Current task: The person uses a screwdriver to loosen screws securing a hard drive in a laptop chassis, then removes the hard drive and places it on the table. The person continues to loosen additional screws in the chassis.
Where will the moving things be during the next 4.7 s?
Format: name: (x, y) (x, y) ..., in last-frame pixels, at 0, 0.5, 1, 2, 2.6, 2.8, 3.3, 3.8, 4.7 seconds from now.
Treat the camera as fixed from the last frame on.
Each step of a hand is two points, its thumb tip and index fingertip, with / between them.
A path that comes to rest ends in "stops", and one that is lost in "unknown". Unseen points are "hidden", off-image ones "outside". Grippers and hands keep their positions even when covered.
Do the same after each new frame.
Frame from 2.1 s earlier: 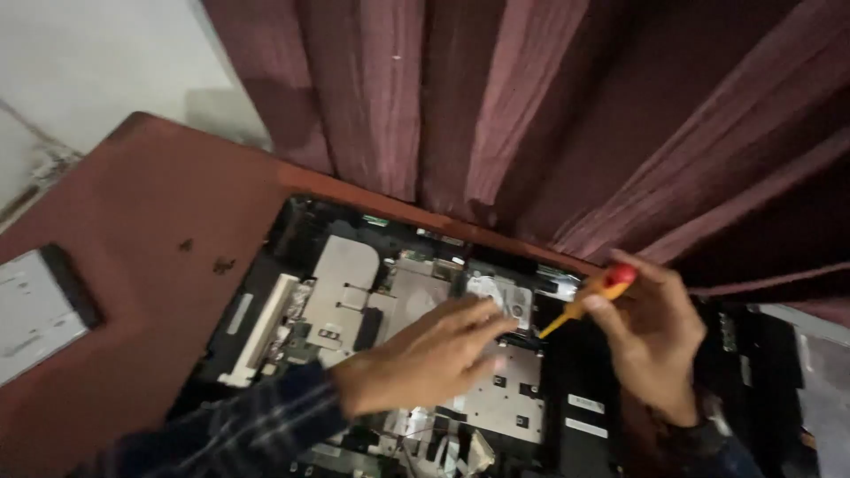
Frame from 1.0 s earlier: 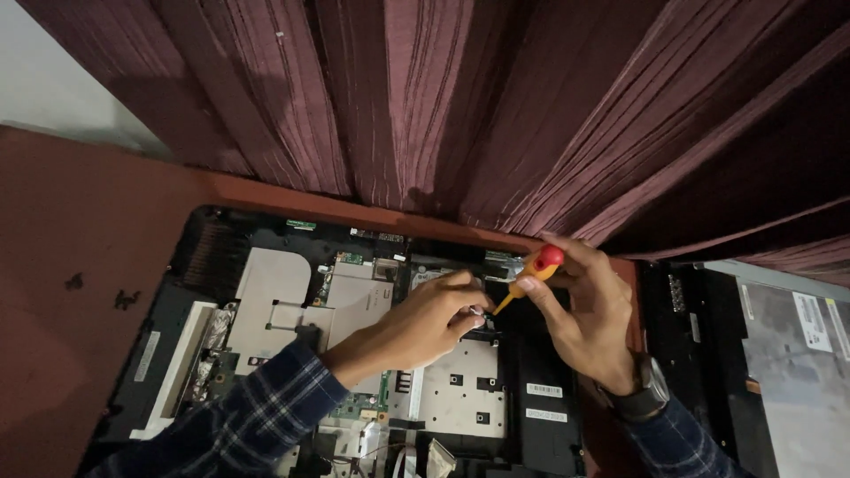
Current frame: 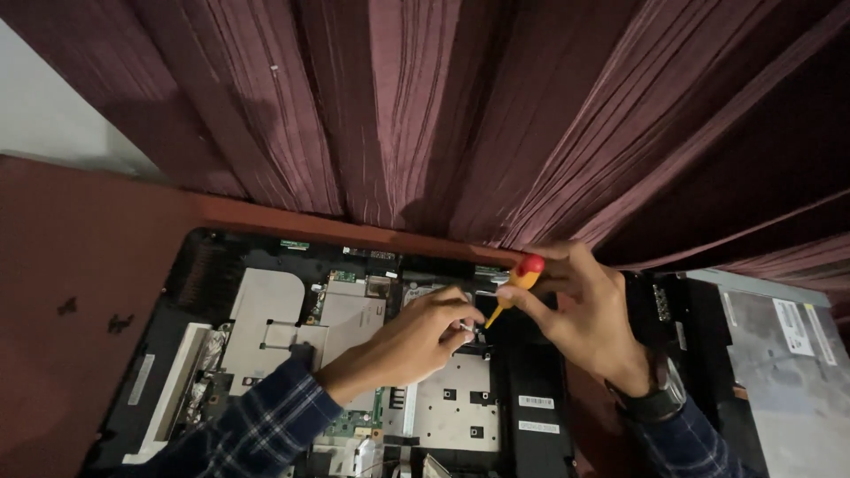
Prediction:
yellow screwdriver with red cap: (514, 287) (518, 284) (517, 286) (514, 301) stops
left hand: (469, 337)/(478, 330) (468, 336)/(476, 329) (469, 335)/(475, 330) (467, 332)/(473, 328) (469, 337)/(481, 330) (472, 337)/(483, 330) (476, 346)/(482, 334) (470, 349)/(469, 345) (474, 349)/(469, 346)
right hand: (505, 294)/(529, 248) (510, 291)/(536, 248) (505, 292)/(533, 248) (514, 289)/(521, 263) (526, 304)/(534, 292) (526, 290)/(530, 281) (521, 296)/(525, 283) (514, 307)/(524, 295) (517, 302)/(527, 274)

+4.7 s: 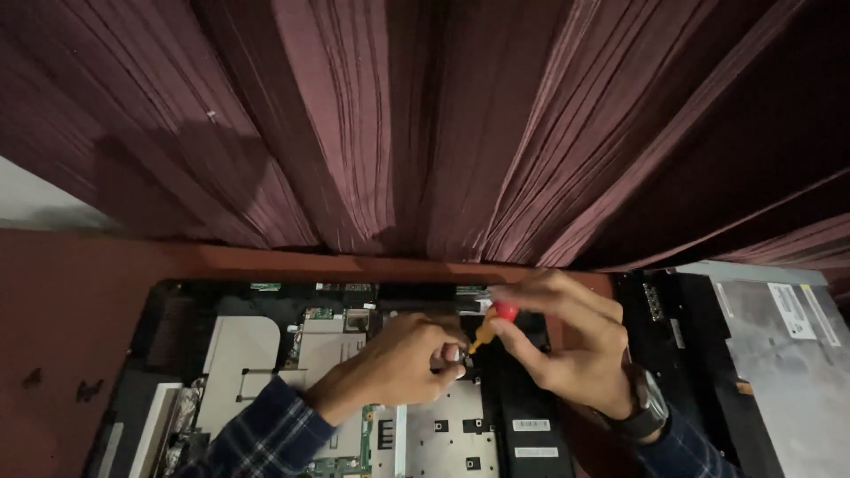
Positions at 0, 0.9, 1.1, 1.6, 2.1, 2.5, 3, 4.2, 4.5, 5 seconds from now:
left hand: (460, 369)/(455, 367) (459, 368)/(454, 367) (460, 367)/(450, 368) (463, 369)/(445, 365) (459, 371)/(435, 365) (459, 371)/(453, 366) (459, 369)/(438, 364) stops
right hand: (488, 324)/(496, 293) (485, 324)/(502, 301) (490, 313)/(507, 297) (480, 347)/(489, 310) (488, 335)/(490, 313) (484, 335)/(487, 312) (483, 343)/(506, 325) (498, 323)/(491, 303) (481, 333)/(493, 312) (478, 335)/(503, 314)

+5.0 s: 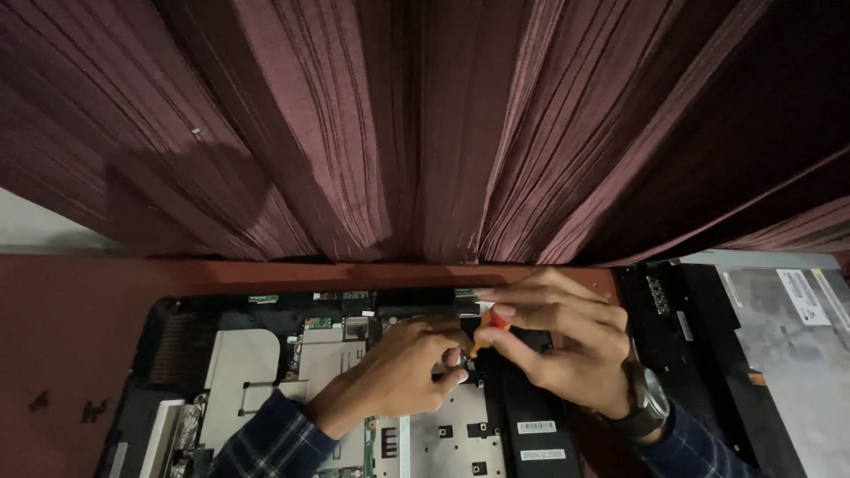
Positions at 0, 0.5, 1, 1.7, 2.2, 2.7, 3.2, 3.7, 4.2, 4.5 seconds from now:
right hand: (475, 340)/(498, 318) (483, 330)/(517, 327) (491, 325)/(506, 312) (490, 317)/(503, 310) (485, 330)/(503, 321) (500, 330)/(492, 323) (495, 325)/(518, 321) (477, 328)/(509, 318) (486, 331)/(504, 319) (496, 315)/(506, 302)

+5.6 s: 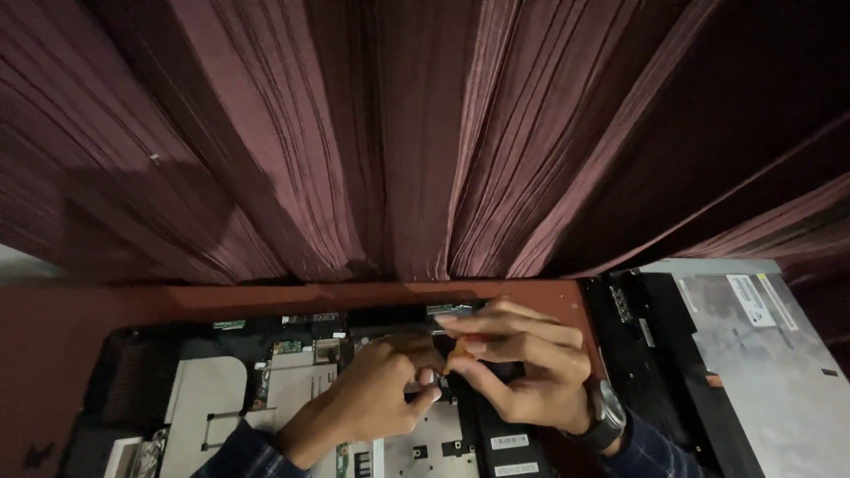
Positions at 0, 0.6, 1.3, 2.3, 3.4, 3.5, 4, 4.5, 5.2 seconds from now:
left hand: (434, 392)/(416, 386) (429, 391)/(409, 388) (432, 391)/(416, 386) (432, 390)/(415, 390) (433, 391)/(409, 388) (432, 391)/(429, 385) (431, 390)/(422, 386) (435, 389)/(421, 388) (438, 379)/(434, 381)
right hand: (448, 365)/(473, 358) (456, 357)/(449, 340) (450, 350)/(482, 346) (475, 343)/(470, 333) (449, 344)/(467, 330) (464, 330)/(472, 324) (450, 351)/(474, 340) (467, 341)/(458, 327) (464, 341)/(457, 324)

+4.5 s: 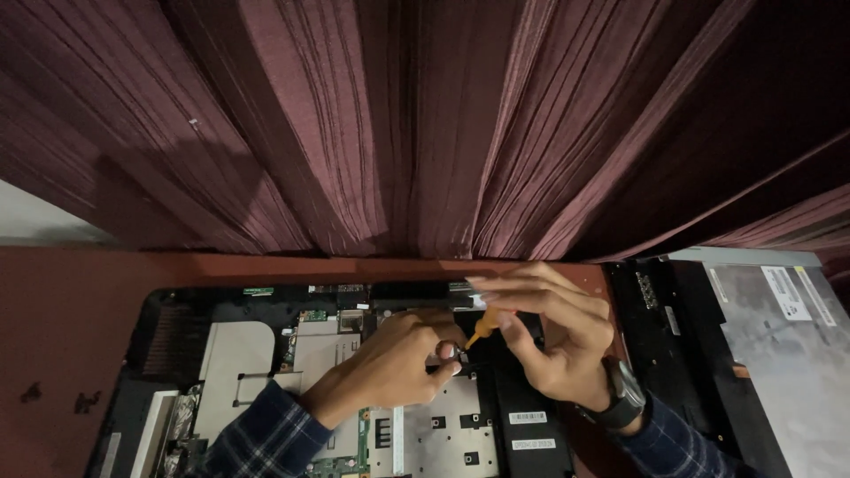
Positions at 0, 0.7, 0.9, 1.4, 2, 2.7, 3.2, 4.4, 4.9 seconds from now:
yellow screwdriver with red cap: (486, 323) (477, 317) (477, 317) (482, 310) (511, 290) (510, 276) stops
left hand: (455, 365)/(442, 363) (459, 356)/(455, 358) (457, 355)/(449, 360) (461, 350)/(455, 350) (446, 320)/(440, 329) (41, 446)/(36, 438) (444, 348)/(459, 338) (454, 330)/(461, 324) (454, 326)/(462, 316)
right hand: (496, 314)/(485, 301) (491, 315)/(484, 297) (466, 329)/(490, 307) (479, 308)/(482, 282) (519, 265)/(515, 231) (525, 252)/(539, 224) (524, 264)/(538, 232) stops

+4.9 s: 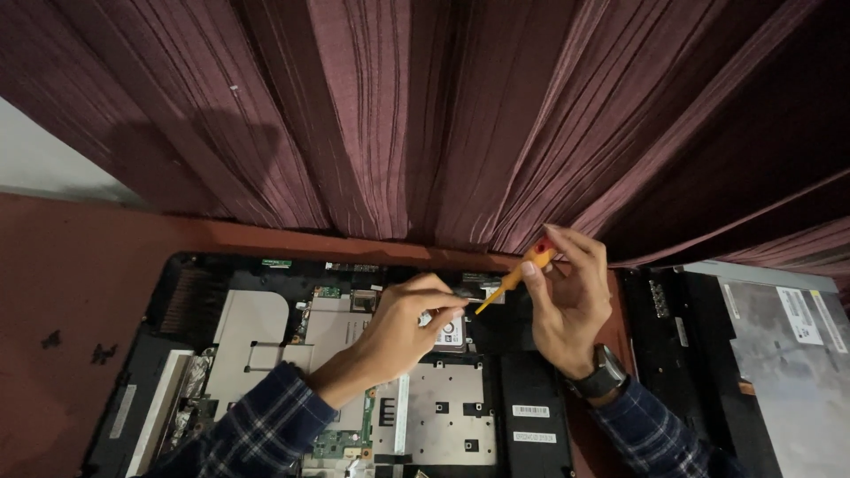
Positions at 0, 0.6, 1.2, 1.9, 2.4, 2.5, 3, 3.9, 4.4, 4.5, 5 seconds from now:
yellow screwdriver with red cap: (517, 275) (497, 287) (500, 282) (500, 284) (500, 289) (504, 285) (503, 288) (504, 282) (503, 284) (506, 282) (501, 290)
left hand: (460, 315)/(468, 306) (468, 329)/(469, 318) (461, 325)/(458, 329) (464, 335)/(463, 333) (463, 338)/(459, 340) (463, 339)/(460, 339) (461, 338)/(458, 341) (461, 331)/(459, 338) stops
right hand: (528, 260)/(556, 230) (495, 293)/(520, 264) (515, 279)/(511, 252) (511, 280)/(511, 258) (509, 281)/(518, 263) (515, 281)/(518, 262) (500, 286)/(520, 264) (514, 270)/(525, 260) (504, 274)/(523, 262) (509, 272)/(541, 244) (499, 287)/(518, 266)

